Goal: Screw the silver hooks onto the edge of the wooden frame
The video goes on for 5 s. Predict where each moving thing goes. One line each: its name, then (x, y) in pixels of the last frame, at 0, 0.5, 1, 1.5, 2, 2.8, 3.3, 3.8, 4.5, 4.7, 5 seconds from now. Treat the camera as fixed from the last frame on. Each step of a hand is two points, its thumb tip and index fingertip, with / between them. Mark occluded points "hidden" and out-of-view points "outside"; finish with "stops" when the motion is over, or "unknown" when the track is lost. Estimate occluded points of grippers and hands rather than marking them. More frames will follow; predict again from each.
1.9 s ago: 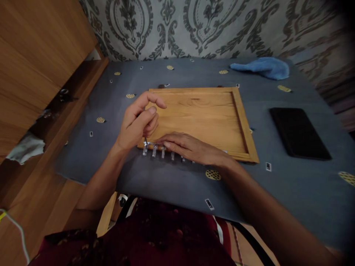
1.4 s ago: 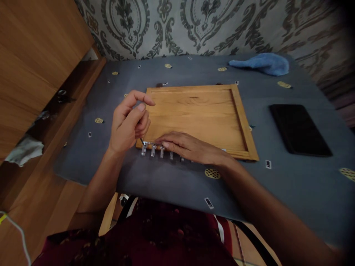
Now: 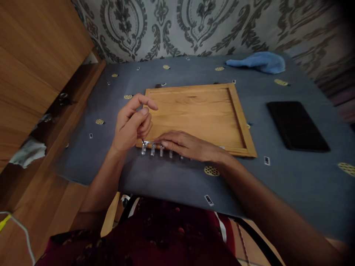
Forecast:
yellow and black screwdriver: (142, 139) (142, 138) (153, 141) (154, 142) (156, 142) (142, 136) stops
left hand: (150, 106)/(154, 110) (142, 100)/(144, 105) (155, 107)/(157, 112) (153, 108)/(156, 113) (157, 111)/(164, 114) (135, 103)/(140, 106) (141, 107)/(145, 109) (144, 106)/(148, 111) (139, 102)/(143, 106) (138, 100)/(143, 107) (144, 106)/(146, 110)
right hand: (160, 144)/(153, 146) (164, 141)/(156, 141) (177, 127)/(172, 134) (175, 129)/(171, 134) (174, 130)/(173, 137) (176, 130)/(173, 136) (175, 130)/(173, 136) (175, 130)/(172, 136) (178, 128)/(173, 134) stops

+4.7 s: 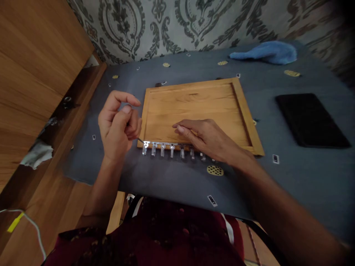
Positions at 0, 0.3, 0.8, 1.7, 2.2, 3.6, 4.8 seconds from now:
yellow and black screwdriver: (138, 138) (140, 139) (140, 139) (135, 137) (151, 143) (173, 139) hidden
left hand: (132, 102)/(137, 108) (140, 107)/(142, 111) (141, 109)/(144, 112) (127, 104)/(131, 106) (157, 107)/(162, 111) (168, 109)/(175, 113) (189, 114)/(199, 122)
right hand: (177, 128)/(174, 133) (176, 128)/(174, 133) (175, 129)/(173, 135) (176, 128)/(174, 133) (195, 120)/(187, 123) (202, 120)/(194, 125) (204, 120)/(197, 122)

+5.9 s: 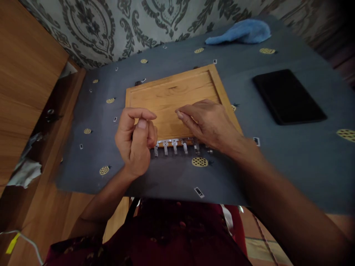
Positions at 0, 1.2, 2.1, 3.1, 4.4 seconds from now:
left hand: (147, 114)/(156, 121) (124, 115)/(131, 122) (124, 112)/(134, 118) (147, 111)/(160, 118) (165, 110)/(175, 118)

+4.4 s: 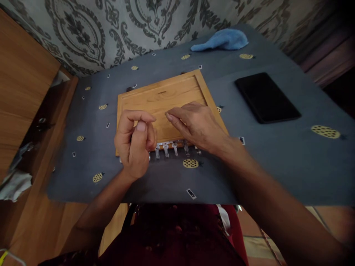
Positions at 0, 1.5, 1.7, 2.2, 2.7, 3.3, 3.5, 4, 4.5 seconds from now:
yellow and black screwdriver: hidden hidden hidden (143, 123) (159, 121) (167, 125) (169, 126) (151, 129) (150, 121)
left hand: (146, 117)/(155, 124) (160, 110)/(167, 119) (157, 109)/(164, 118) (132, 86)/(144, 98) (161, 112)/(158, 120) (164, 115)/(163, 113) (164, 118)/(168, 115) (146, 123)/(146, 124) (141, 123)/(143, 122)
right hand: (168, 116)/(169, 120) (169, 113)/(171, 120) (169, 112)/(172, 122) (160, 140)/(156, 142) (171, 123)/(173, 129) (183, 106)/(177, 111) (184, 102)/(179, 110) (183, 101)/(180, 109) (192, 94)/(191, 105)

